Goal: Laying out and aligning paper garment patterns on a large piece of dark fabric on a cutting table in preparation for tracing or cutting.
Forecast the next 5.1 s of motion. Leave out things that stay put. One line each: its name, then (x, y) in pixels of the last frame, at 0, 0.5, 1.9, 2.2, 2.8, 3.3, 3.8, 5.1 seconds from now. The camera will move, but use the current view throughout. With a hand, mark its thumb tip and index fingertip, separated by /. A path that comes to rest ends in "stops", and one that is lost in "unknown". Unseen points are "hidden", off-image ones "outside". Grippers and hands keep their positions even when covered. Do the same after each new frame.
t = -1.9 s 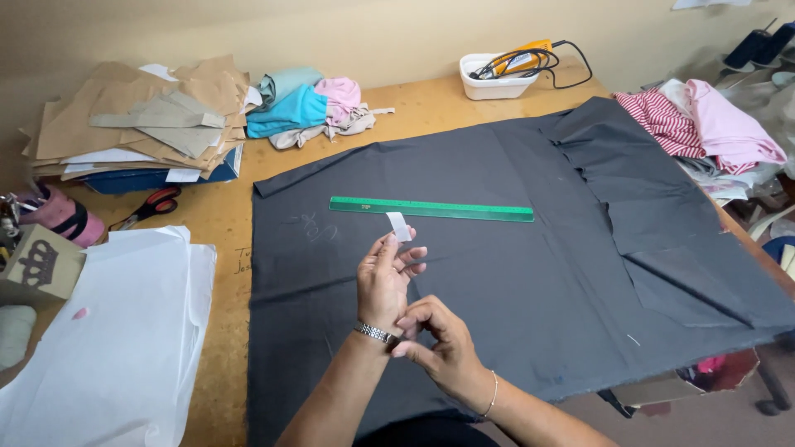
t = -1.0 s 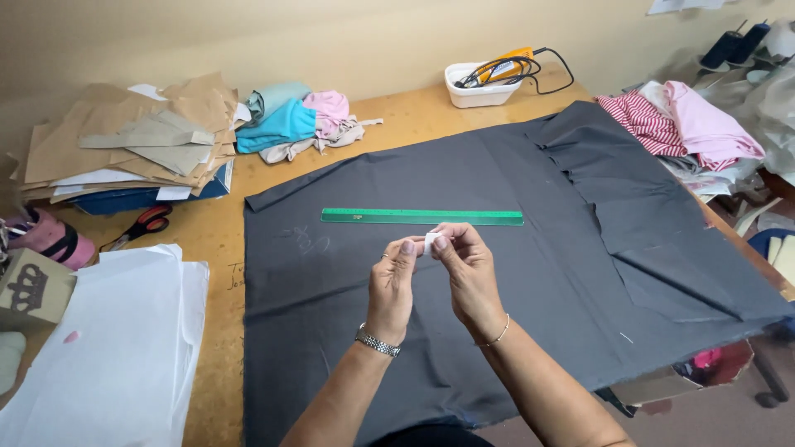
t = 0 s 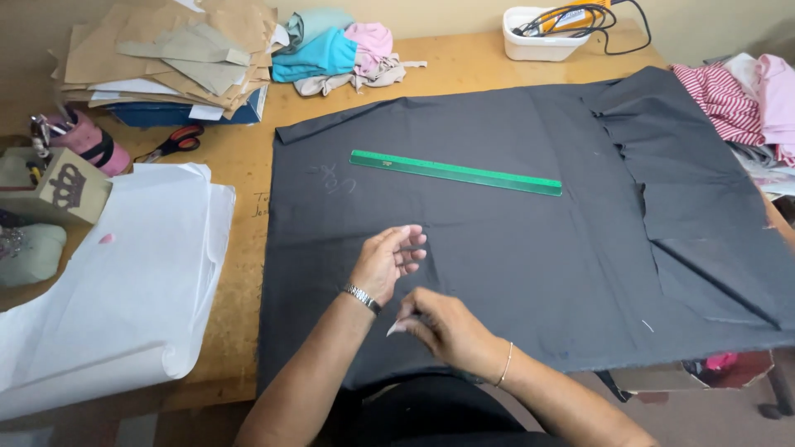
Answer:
small white paper slip: (396, 328) (419, 275) (324, 262) (294, 251) (258, 256) (230, 247) (204, 238) hidden
green plastic ruler: (456, 173) (456, 173) (456, 173) (456, 173) (456, 173) (456, 173) (456, 173) (454, 154)
left hand: (406, 229)/(419, 230) (450, 183)/(456, 182) (293, 171)/(299, 165) (238, 161)/(241, 153) (250, 157)/(255, 151) (231, 183)/(235, 183) (198, 172)/(206, 175) (331, 138)/(324, 120)
right hand: (398, 325)/(403, 321) (426, 269)/(428, 267) (321, 274)/(326, 243) (295, 251)/(292, 245) (250, 257)/(263, 248) (229, 254)/(234, 253) (212, 240)/(210, 236) (458, 160)/(458, 144)

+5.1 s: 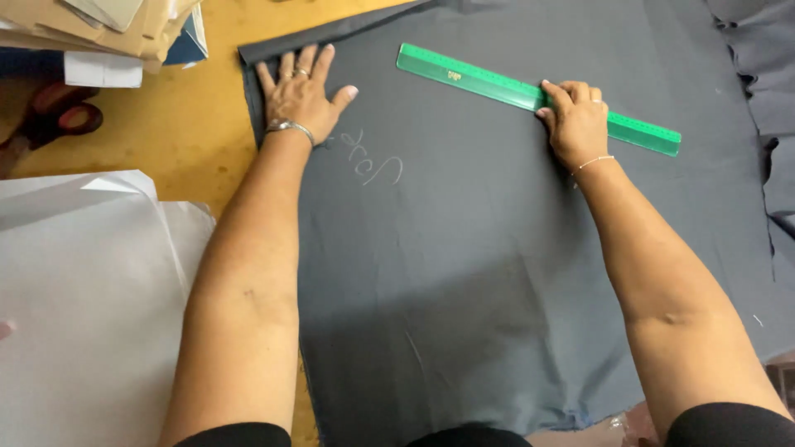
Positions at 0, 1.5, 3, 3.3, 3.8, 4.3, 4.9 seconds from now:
green plastic ruler: (537, 99) (751, 139) (646, 160) (394, 229) (266, 176) stops
large dark gray fabric: (522, 211) (524, 205) (468, 113) stops
pink tailor's chalk: (5, 329) (5, 329) (5, 329) (5, 329) (5, 329) (76, 269) hidden
white paper trouser pattern with taped edge: (81, 310) (81, 310) (81, 310) (81, 310) (139, 349) (168, 347) (198, 300)
left hand: (352, 87)/(329, 47) (390, 242)/(333, 214) outside outside outside outside outside
right hand: (541, 108)/(544, 83) (741, 137)/(773, 113) (617, 151)/(623, 132) (418, 266)/(401, 230) (124, 321)/(73, 320) (110, 261)/(113, 256) (78, 303)/(98, 296)

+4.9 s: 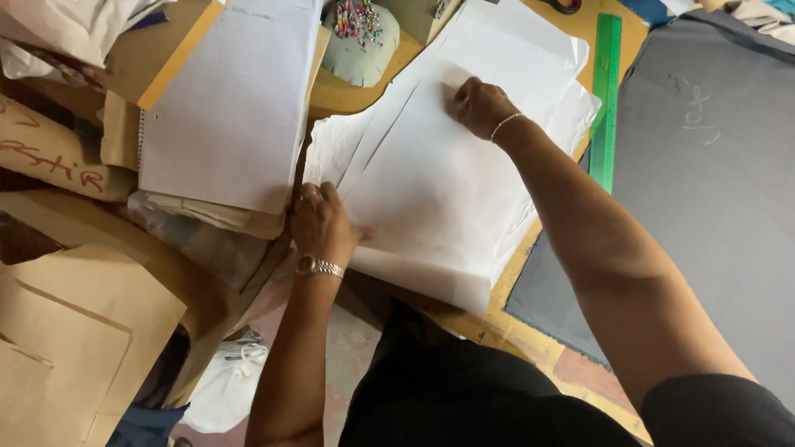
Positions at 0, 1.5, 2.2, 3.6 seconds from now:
white paper trouser pattern with taped edge: (441, 168) outside (778, 245) outside
left hand: (374, 237)/(329, 195) (546, 360)/(525, 334) (672, 362)/(739, 331) (751, 163)/outside
right hand: (460, 104)/(461, 110) outside outside outside

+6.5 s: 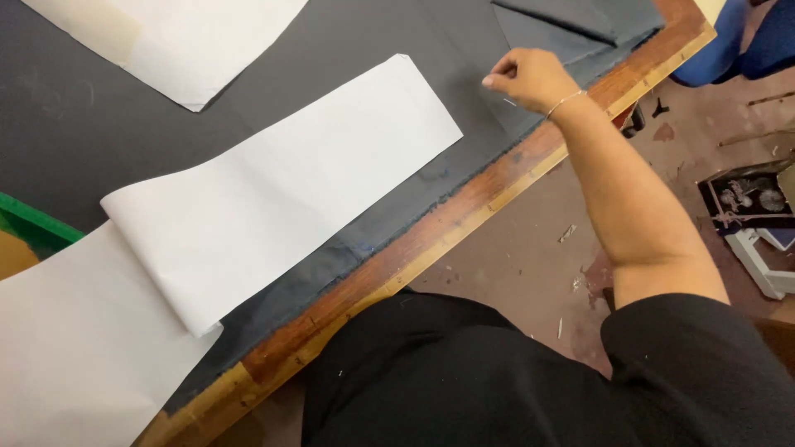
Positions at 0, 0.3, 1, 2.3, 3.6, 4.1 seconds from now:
white paper trouser pattern with fold: (186, 255) (190, 260) (193, 267) (199, 261) (150, 298) (135, 308)
right hand: (488, 82)/(496, 81) (437, 151)/(463, 119) (409, 169)/(404, 136) (453, 76)/(460, 71) (359, 212)/(351, 207) (358, 212)/(354, 198)

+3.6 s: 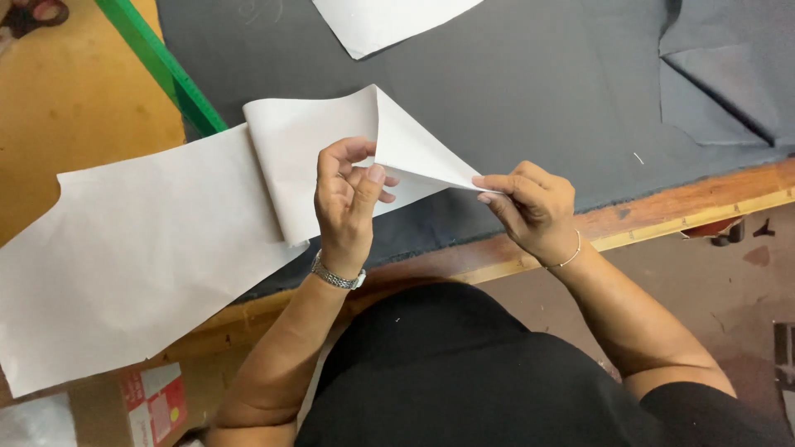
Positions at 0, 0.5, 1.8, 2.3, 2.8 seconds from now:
white paper trouser pattern with fold: (261, 192) (248, 194) (433, 150) (467, 141) (467, 136)
left hand: (374, 169)/(364, 146) (400, 180)/(403, 183) (183, 251)/(158, 242) (188, 169)/(155, 156) (209, 179)/(187, 185)

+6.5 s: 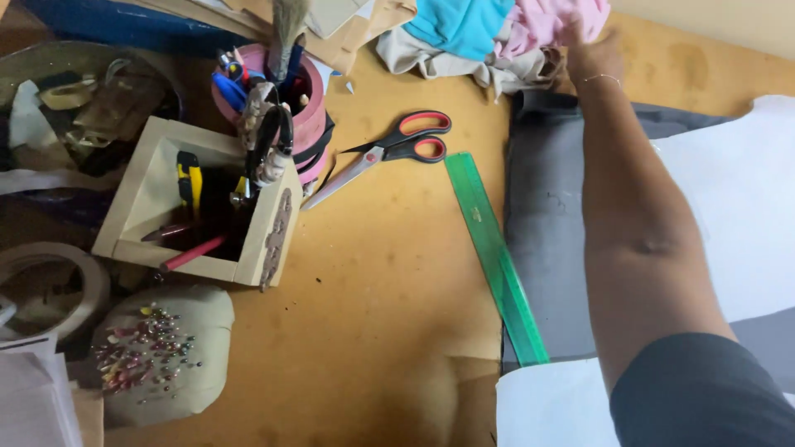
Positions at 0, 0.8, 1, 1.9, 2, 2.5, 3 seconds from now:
green plastic ruler: (499, 267) (499, 267) (511, 268) (441, 276) (378, 316) outside hidden
white paper trouser pattern with fold: (559, 407) (559, 407) (559, 407) (559, 407) (559, 407) (559, 407) (705, 442)
bundle of pink, turquoise and beige cloths: (491, 35) (433, 45) (433, 45) (433, 45) hidden hidden hidden
right hand: (572, 11)/(613, 32) (475, 142)/(503, 127) (479, 243)/(511, 202) (517, 141)/(510, 152) (448, 188)/(432, 196) (713, 403)/(701, 386) outside

